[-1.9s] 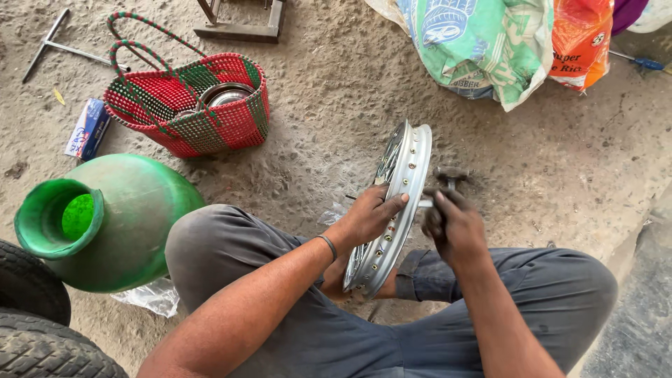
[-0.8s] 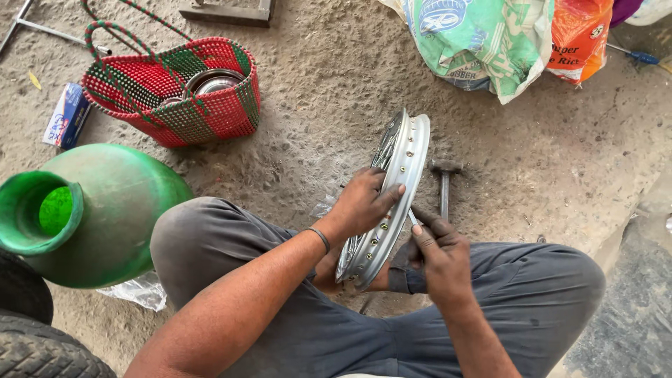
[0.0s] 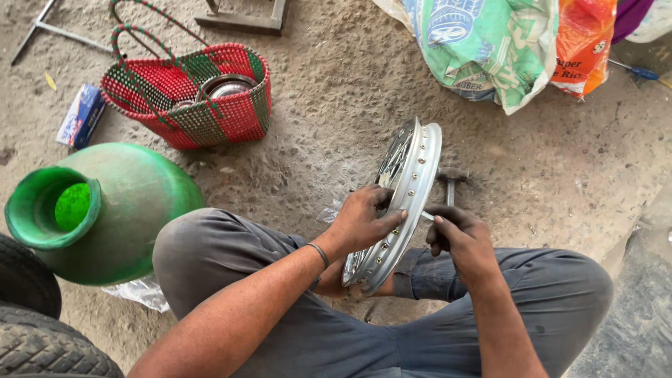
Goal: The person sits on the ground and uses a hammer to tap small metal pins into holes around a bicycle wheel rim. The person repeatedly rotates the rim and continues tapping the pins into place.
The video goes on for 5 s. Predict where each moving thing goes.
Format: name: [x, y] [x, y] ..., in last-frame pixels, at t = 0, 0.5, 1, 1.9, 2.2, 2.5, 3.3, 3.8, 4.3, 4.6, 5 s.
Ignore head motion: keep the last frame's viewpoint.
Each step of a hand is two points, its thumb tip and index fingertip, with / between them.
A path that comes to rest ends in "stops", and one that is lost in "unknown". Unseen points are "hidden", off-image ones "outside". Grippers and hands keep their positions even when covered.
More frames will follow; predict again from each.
small steel spanner: [427, 216] [436, 204] [422, 219] hidden hidden hidden hidden hidden hidden hidden hidden
left hand: [403, 215]/[392, 202] [401, 215]/[394, 201] [402, 216]/[399, 211] [397, 216]/[387, 203] [395, 222]/[392, 211] [396, 228]/[393, 218] [394, 229]/[393, 221] [392, 231]/[395, 222] [393, 231]/[396, 223] [389, 228]/[391, 217] [381, 231]/[383, 221]
right hand: [439, 218]/[429, 213] [425, 203]/[418, 194] [425, 215]/[418, 217] [416, 220]/[408, 219] [424, 212]/[421, 213] [437, 211]/[438, 209] [390, 252]/[385, 239] [401, 248]/[396, 235] [413, 235]/[413, 228] [397, 244]/[390, 230] [383, 244]/[377, 230]

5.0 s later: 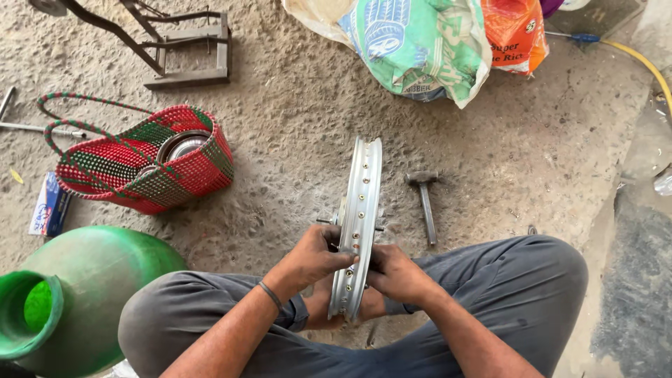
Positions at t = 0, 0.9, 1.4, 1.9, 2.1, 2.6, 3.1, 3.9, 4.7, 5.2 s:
small steel spanner: hidden [381, 253] [386, 222] [381, 233] [379, 237] [379, 236] [379, 236] hidden [372, 247] [371, 246]
right hand: [361, 271]/[352, 258] [375, 260]/[371, 250] [379, 231]/[378, 224] [370, 268]/[363, 260] [382, 242]/[380, 234] [376, 263]/[373, 256] [383, 242]/[380, 235] [367, 269]/[361, 257] [372, 255]/[370, 245] [354, 273]/[348, 262]

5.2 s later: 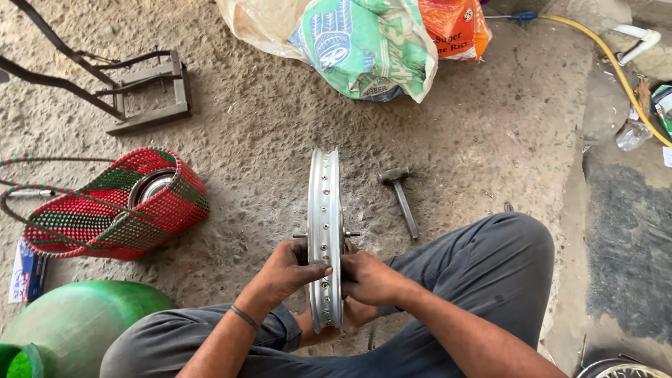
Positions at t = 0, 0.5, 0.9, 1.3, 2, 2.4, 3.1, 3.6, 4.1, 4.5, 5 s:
silver spoked wheel: [326, 238] [326, 239] [327, 239] [329, 240] [347, 237] [344, 233] [347, 236] [343, 234] [347, 229] [346, 227] [347, 222]
small steel spanner: [351, 252] [350, 251] [348, 251] hidden hidden hidden [373, 220] [381, 238] hidden hidden hidden
left hand: [330, 269]/[332, 258] [329, 269]/[330, 259] [330, 267]/[331, 254] [332, 268]/[331, 256] [351, 260]/[350, 244] [348, 251]/[344, 238] [357, 250]/[355, 235] [356, 255]/[351, 239] [359, 243]/[352, 230] [360, 242]/[356, 231] [363, 238]/[356, 229]
right hand: [339, 282]/[332, 272] [350, 268]/[348, 262] [351, 255]/[351, 245] [348, 279]/[337, 266] [373, 255]/[380, 247] [361, 261]/[352, 250] [377, 222]/[378, 214] [389, 244]/[391, 237] [374, 255]/[367, 249] [388, 227]/[389, 219] [384, 245]/[376, 236]

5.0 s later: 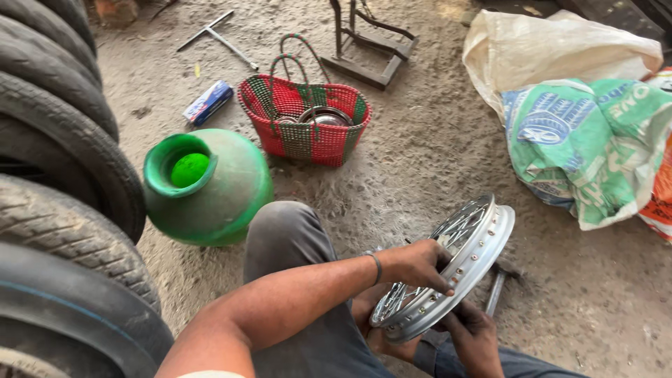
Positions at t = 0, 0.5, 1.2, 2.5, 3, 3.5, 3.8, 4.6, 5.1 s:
silver spoked wheel: [443, 268] [442, 271] [441, 271] [425, 279] [421, 282] [427, 278] [424, 278] stops
small steel spanner: hidden [493, 285] hidden [479, 287] [463, 288] hidden hidden hidden hidden
left hand: [449, 293]/[444, 280] [449, 294]/[450, 281] [445, 292]/[441, 279] [435, 276]/[449, 270] [421, 278]/[432, 280] [449, 275]/[436, 267] [443, 276]/[417, 277] [436, 274]/[424, 280] [442, 274]/[429, 279]
right hand: [445, 312]/[442, 299] [486, 295]/[496, 289] [451, 305]/[449, 312] [477, 298]/[466, 293] [464, 299]/[459, 289] [445, 290]/[437, 293] [444, 289]/[438, 292] [445, 303]/[443, 306] [448, 311]/[444, 309]

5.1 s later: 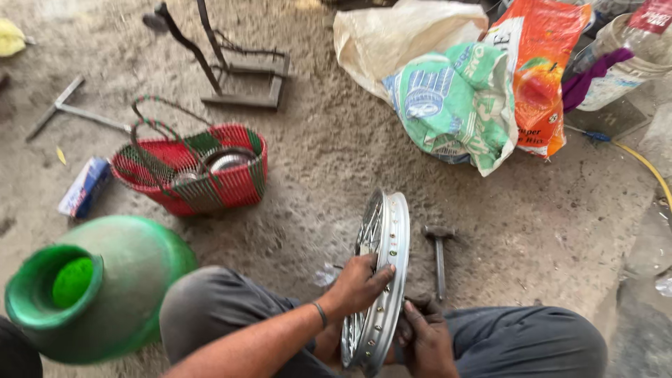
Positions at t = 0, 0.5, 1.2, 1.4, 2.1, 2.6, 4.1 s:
silver spoked wheel: [376, 281] [379, 277] [383, 271] stops
left hand: [390, 268]/[382, 276] [396, 261]/[389, 267] [404, 253]/[400, 248] [409, 256]/[397, 257] [407, 261]/[397, 265] [401, 256]/[395, 257] [407, 260]/[395, 268]
right hand: [409, 296]/[406, 295] [414, 261]/[408, 260] [426, 246]/[421, 243] [430, 281]/[428, 282] [429, 290]/[431, 291] [426, 259]/[422, 263] [436, 291]/[431, 284]

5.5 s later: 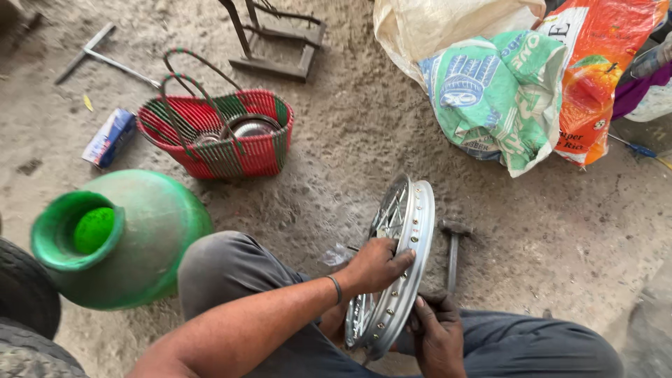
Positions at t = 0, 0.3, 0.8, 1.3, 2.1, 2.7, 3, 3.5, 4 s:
left hand: [413, 255]/[398, 261] [413, 252]/[403, 256] [415, 254]/[407, 255] [416, 251]/[406, 255] [416, 250]/[406, 252] [424, 253]/[408, 257] [427, 250]/[418, 246] [421, 258]/[408, 259] [426, 251]/[414, 255]
right hand: [420, 303]/[419, 298] [435, 249]/[429, 243] [427, 295]/[427, 299] [434, 244]/[427, 239] [434, 242]/[429, 236] [437, 284]/[435, 280] [438, 231]/[434, 221] [436, 297]/[439, 302] [442, 249]/[438, 243]

